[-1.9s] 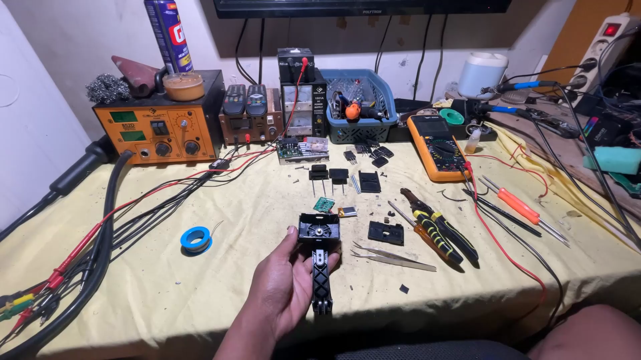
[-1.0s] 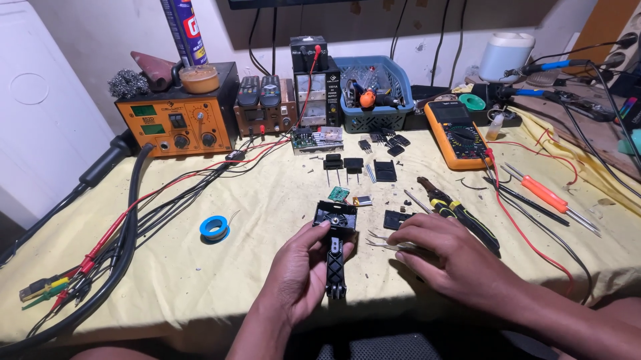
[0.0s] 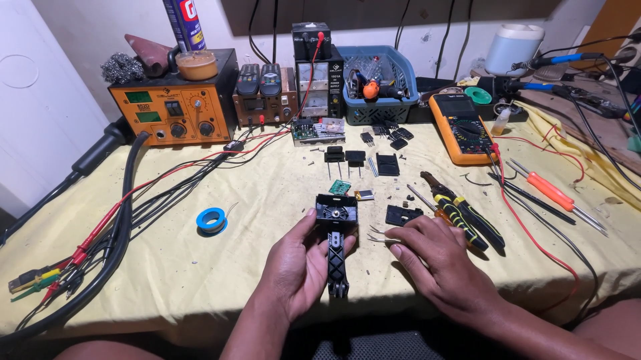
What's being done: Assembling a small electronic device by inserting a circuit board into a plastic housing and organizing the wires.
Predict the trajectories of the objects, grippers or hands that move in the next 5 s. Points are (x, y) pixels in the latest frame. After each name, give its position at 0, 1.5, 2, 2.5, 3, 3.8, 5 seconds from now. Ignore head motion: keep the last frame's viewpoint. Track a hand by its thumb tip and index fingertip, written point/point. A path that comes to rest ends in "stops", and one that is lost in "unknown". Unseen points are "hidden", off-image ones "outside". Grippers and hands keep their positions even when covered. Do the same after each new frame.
small metal nut: (406, 204) (406, 204) (406, 203) (407, 206) (403, 192) (411, 191) (418, 197)
right hand: (396, 251)/(384, 238) (406, 234)/(393, 226) (410, 200)/(405, 198) (403, 205)/(403, 203) (408, 188)/(403, 180) (420, 196)/(404, 191) (428, 208)/(417, 193)

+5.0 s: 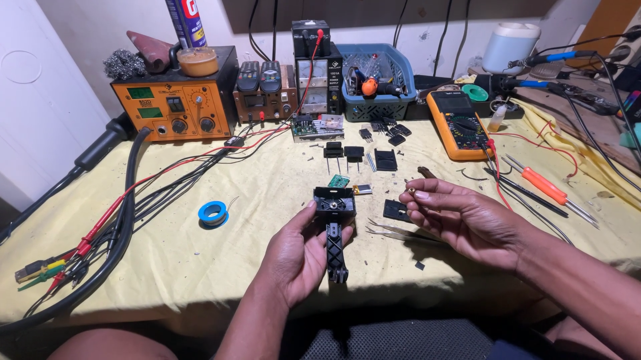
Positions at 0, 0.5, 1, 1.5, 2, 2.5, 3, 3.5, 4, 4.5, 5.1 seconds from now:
small metal nut: (412, 191) (411, 196) (411, 194) (399, 202) (361, 194) hidden hidden hidden hidden hidden hidden
left hand: (315, 204)/(328, 201) (317, 203)/(329, 203) (318, 203)/(331, 202) (323, 205)/(328, 202) (327, 204)/(334, 196) (325, 201)/(335, 197) (327, 201)/(337, 197) (326, 201)/(339, 197) (326, 202)/(339, 197) (332, 217)/(332, 197) (332, 217)/(331, 196)
right hand: (422, 201)/(411, 186) (421, 204)/(408, 192) (417, 195)/(406, 200) (407, 211)/(396, 198) (363, 200)/(360, 194) (345, 204)/(339, 197) (343, 207)/(337, 203) (342, 206)/(343, 201) (339, 203)/(345, 205) (339, 196)/(355, 207) (342, 197)/(355, 205)

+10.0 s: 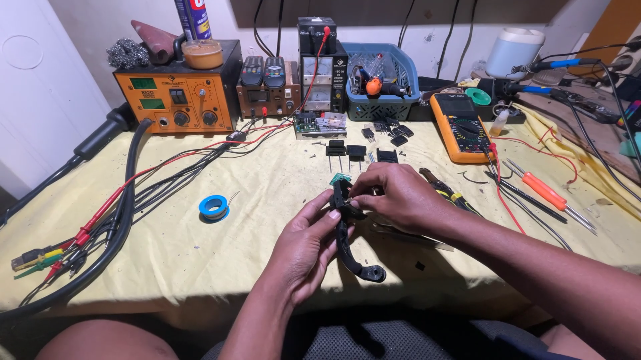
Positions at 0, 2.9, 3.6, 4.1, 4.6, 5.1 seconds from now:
right hand: (352, 202)/(350, 199) (631, 63)/(634, 29) (390, 187)/(382, 185) (357, 197)/(350, 192) (351, 201)/(345, 195) (350, 200)/(350, 197)

